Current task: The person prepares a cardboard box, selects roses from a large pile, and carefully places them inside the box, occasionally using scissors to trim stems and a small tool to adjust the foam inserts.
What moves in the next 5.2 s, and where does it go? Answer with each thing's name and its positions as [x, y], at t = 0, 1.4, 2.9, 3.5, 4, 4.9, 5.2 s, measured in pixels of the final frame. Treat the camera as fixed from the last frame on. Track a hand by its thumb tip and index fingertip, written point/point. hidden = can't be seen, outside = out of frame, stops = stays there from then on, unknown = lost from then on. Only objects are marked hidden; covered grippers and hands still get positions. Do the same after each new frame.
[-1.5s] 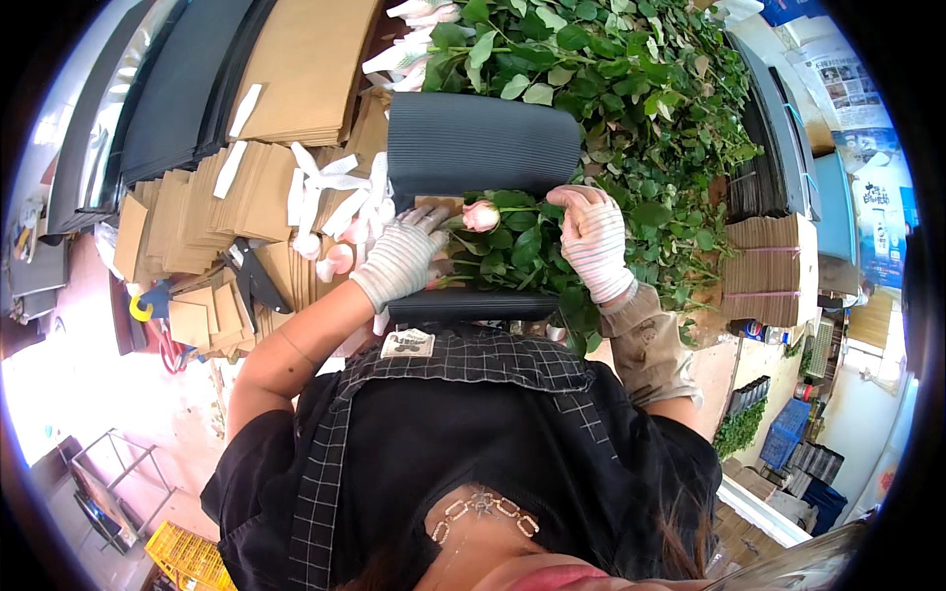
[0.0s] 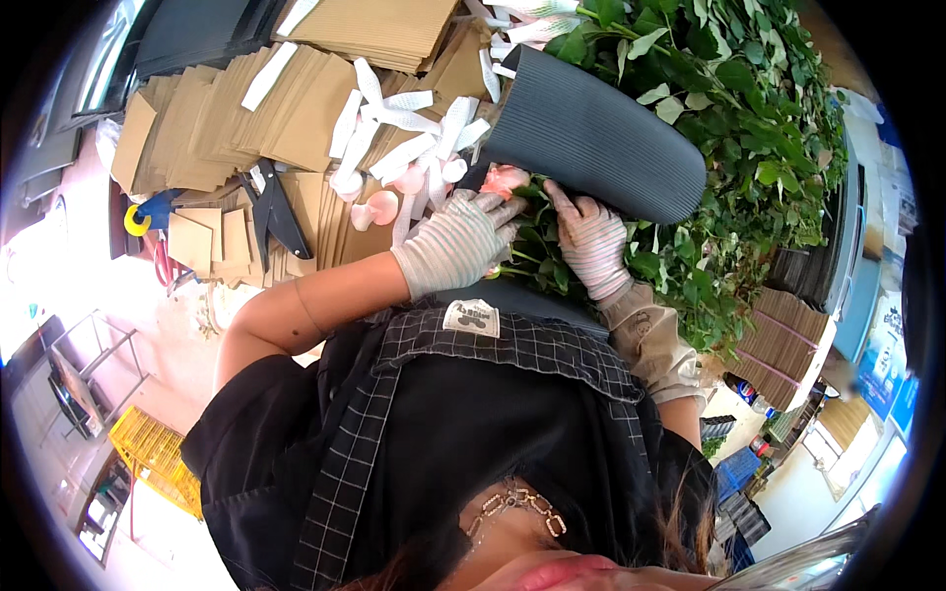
black corrugated wrapping sheet: [569, 165] [569, 165] [569, 165] [569, 165] [569, 165] [549, 218] [532, 209]
left hand: [499, 256]/[507, 228] [464, 248]/[468, 233] [476, 259]/[486, 244] [499, 253]/[494, 222] [487, 250]/[496, 221] [474, 237]/[500, 219] [273, 172]/[270, 141]
right hand: [567, 215]/[544, 184] [520, 262]/[537, 253] [520, 232]/[529, 231] [527, 224]/[527, 203] [531, 218]/[529, 195] [510, 265]/[504, 199] [513, 263]/[496, 210]

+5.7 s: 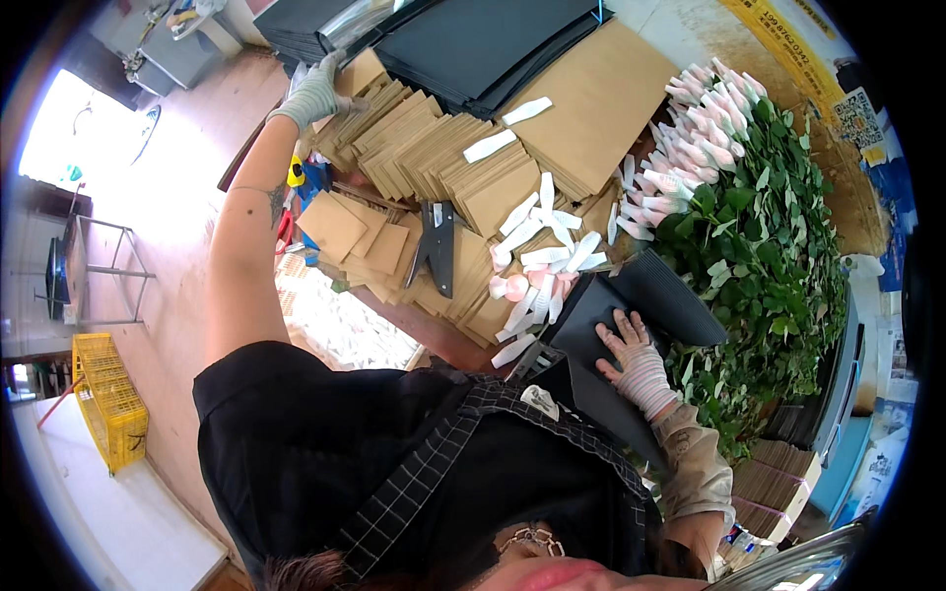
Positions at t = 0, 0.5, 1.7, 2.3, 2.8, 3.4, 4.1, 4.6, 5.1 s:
black corrugated wrapping sheet: [609, 328] [610, 330] [603, 345] [608, 359] [609, 361] [626, 341] [632, 348] [634, 334] [634, 334]
small brown cardboard insert: [356, 75] [390, 62] [539, 166] [600, 331] [602, 333] [605, 316] [608, 327] [604, 327] [615, 321]
second small brown cardboard piece: hidden [370, 88] [425, 141] [445, 141] stops
pink rose with leafy stem: hidden hidden hidden hidden hidden hidden hidden [615, 352] [578, 370]
white foam net sleeve: hidden hidden hidden hidden hidden hidden hidden [601, 349] [567, 370]
left hand: [354, 111]/[341, 57] [395, 89]/[357, 14] [518, 189]/[528, 181] [576, 307]/[564, 291] [573, 325]/[566, 297] [579, 348]/[609, 332] [577, 359]/[609, 337] [603, 329]/[604, 324] [553, 359]/[561, 349]
right hand: [602, 366]/[600, 328] [597, 365]/[597, 327] [594, 360]/[596, 325] [588, 369]/[606, 317] [586, 369]/[603, 320] [573, 396]/[593, 386] [846, 367]/[852, 351] [641, 384]/[639, 365] [590, 392]/[590, 386]

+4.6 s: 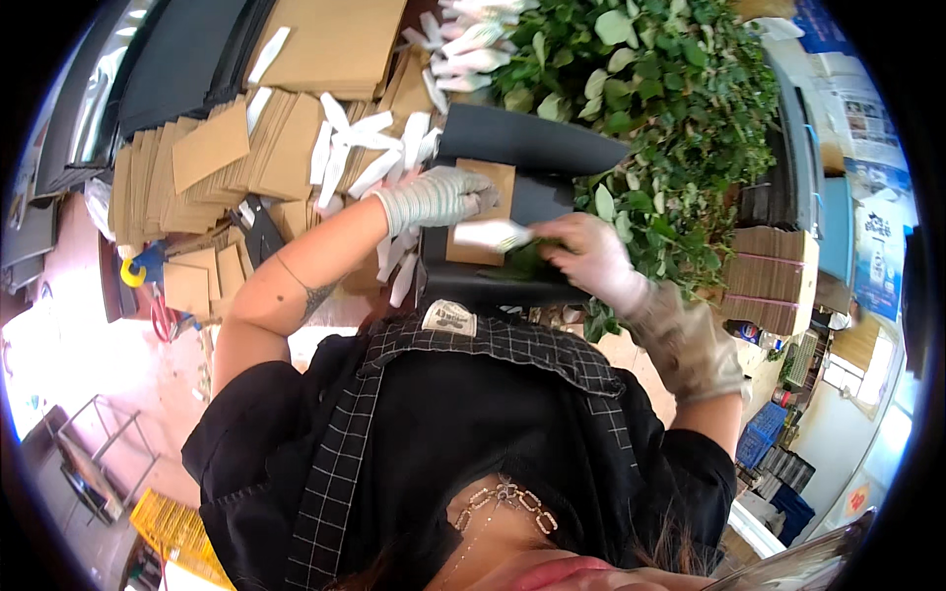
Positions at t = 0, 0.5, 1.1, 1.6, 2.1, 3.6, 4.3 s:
pink rose with leafy stem: [500, 235] [480, 268] [489, 266] [473, 254] stops
pink rose with leafy stem: hidden hidden hidden outside hidden [473, 231] [476, 224]
white foam net sleeve: [488, 235] [473, 269] hidden hidden hidden hidden hidden
white foam net sleeve: hidden hidden hidden outside hidden [435, 225] hidden
left hand: [487, 206]/[490, 198] [447, 268]/[452, 253] [472, 273]/[489, 256] [461, 273]/[482, 266] [466, 259]/[482, 249] [393, 221]/[394, 225] [472, 270]/[481, 231]
right hand: [556, 250]/[542, 230] [512, 277]/[511, 269] [525, 265]/[523, 249] outside [822, 199]/[819, 168] [515, 240]/[499, 231] [569, 253]/[565, 232]

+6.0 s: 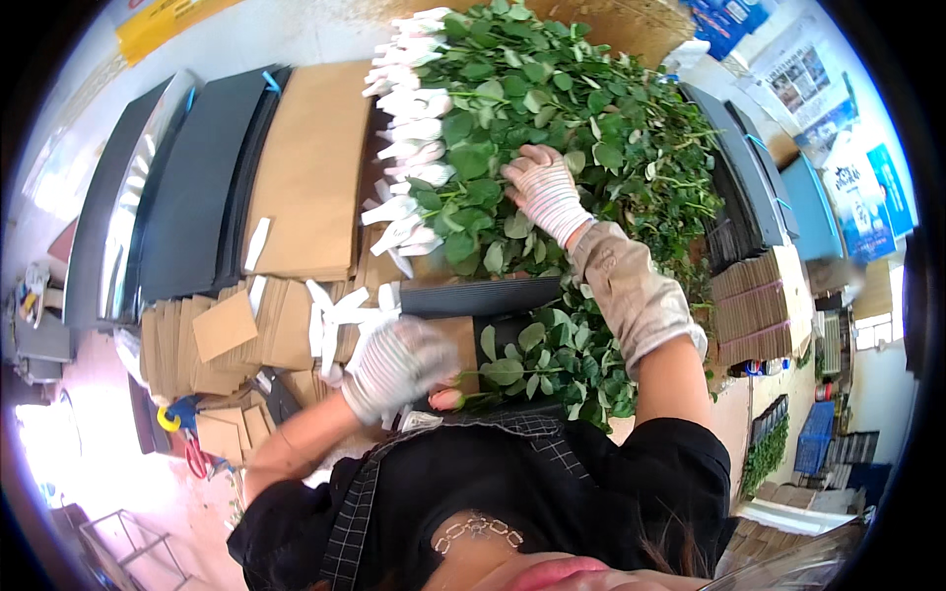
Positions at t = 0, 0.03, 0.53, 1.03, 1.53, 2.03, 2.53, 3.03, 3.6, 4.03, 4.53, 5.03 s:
peach-pink rose with leafy stem: [432, 174] [436, 175] [440, 188] [460, 287] [886, 416] [789, 259] [444, 355] [446, 358] [512, 344] [512, 363] [499, 375] [494, 371]
white foam net sleeve: [423, 174] [428, 175] [439, 185] [493, 247] [282, 299] [391, 275] stops
left hand: [443, 373]/[449, 350] [439, 346]/[442, 320] [441, 211]/[437, 172] [388, 253]/[521, 227] [312, 288]/[308, 269] [450, 390]/[458, 372] [447, 406]/[460, 379] [391, 404]/[386, 371] [482, 391]/[477, 327] [495, 415]/[484, 368] [501, 406]/[486, 363] [496, 404]/[471, 354]
right hand: [516, 191]/[514, 178] [516, 189]/[514, 177] [586, 170]/[579, 139] [523, 275]/[501, 255] [693, 252]/[693, 219] [700, 244]/[691, 212] [488, 353]/[470, 342] [482, 363]/[471, 352] [536, 355]/[532, 336] [542, 371]/[533, 353] [527, 372]/[519, 353] [526, 371]/[519, 353]

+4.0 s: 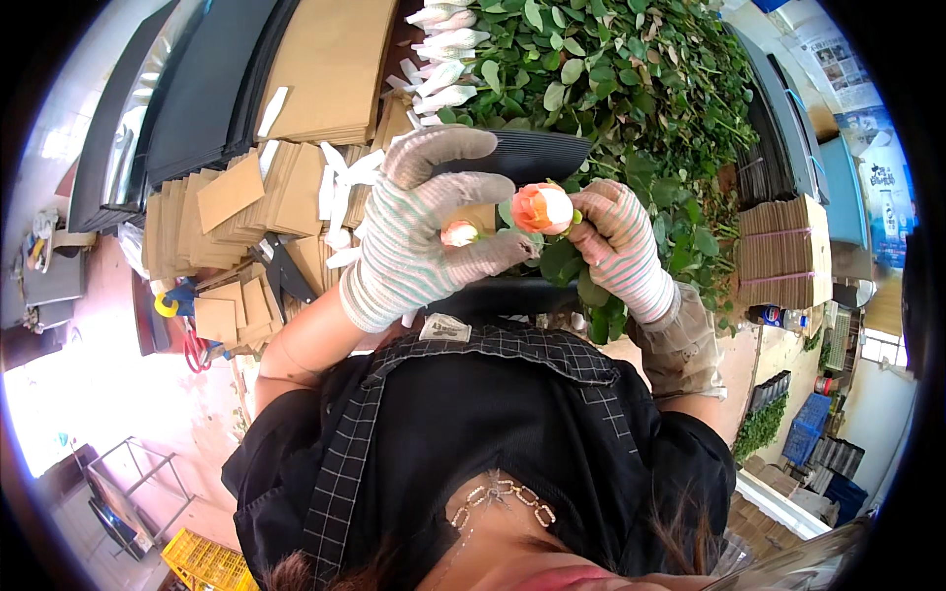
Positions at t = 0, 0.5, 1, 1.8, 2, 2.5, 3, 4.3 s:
peach-pink rose with leafy stem: [541, 208] [527, 211] [522, 208] [545, 175] [610, 118] [472, 215] [465, 229] [464, 226]
left hand: [519, 256]/[513, 189] [525, 252]/[513, 197] [520, 248]/[497, 189] [536, 264]/[546, 252] [382, 196]/[381, 155] [469, 271]/[479, 243] [465, 277]/[477, 248] [489, 265]/[479, 218]
right hand: [571, 231]/[563, 208] [555, 228]/[548, 205] [554, 226]/[548, 205] [571, 197]/[567, 174] [648, 142]/[653, 120] [511, 220]/[498, 205] [499, 238]/[488, 222] [694, 51]/[673, 16]

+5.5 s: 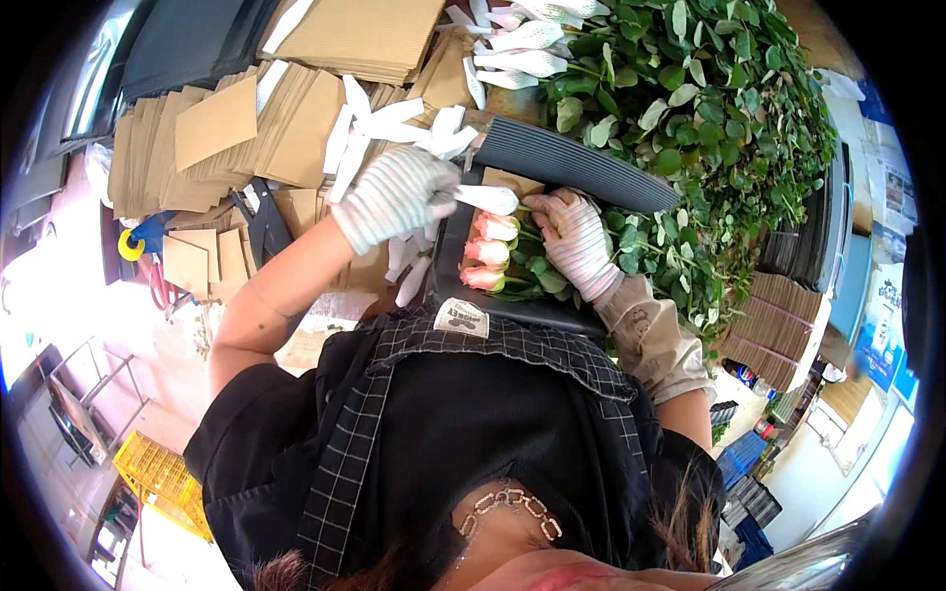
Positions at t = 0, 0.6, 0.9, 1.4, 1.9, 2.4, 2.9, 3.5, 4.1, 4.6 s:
pink rose with leafy stem: [498, 199] [519, 192] [503, 193] [512, 202] [512, 202] [512, 202] [512, 202] [512, 202] [512, 202] hidden
peach-pink rose with leafy stem: hidden hidden hidden hidden outside hidden [572, 228] [748, 219] hidden [519, 187]
white foam net sleeve: hidden hidden hidden hidden outside [585, 8] [561, 210] [147, 284] [170, 259] [170, 259]
left hand: [447, 198]/[442, 187] [497, 261]/[502, 227] [497, 268]/[509, 225] [491, 269]/[501, 224] [490, 270]/[504, 224] [548, 247]/[571, 128] [462, 209]/[612, 229] [155, 261]/[145, 265] [334, 135]/[299, 99] [506, 255]/[503, 228]
right hand: [543, 216]/[532, 203] [571, 219]/[550, 190] [559, 217]/[532, 192] [624, 135]/[616, 107] outside unknown

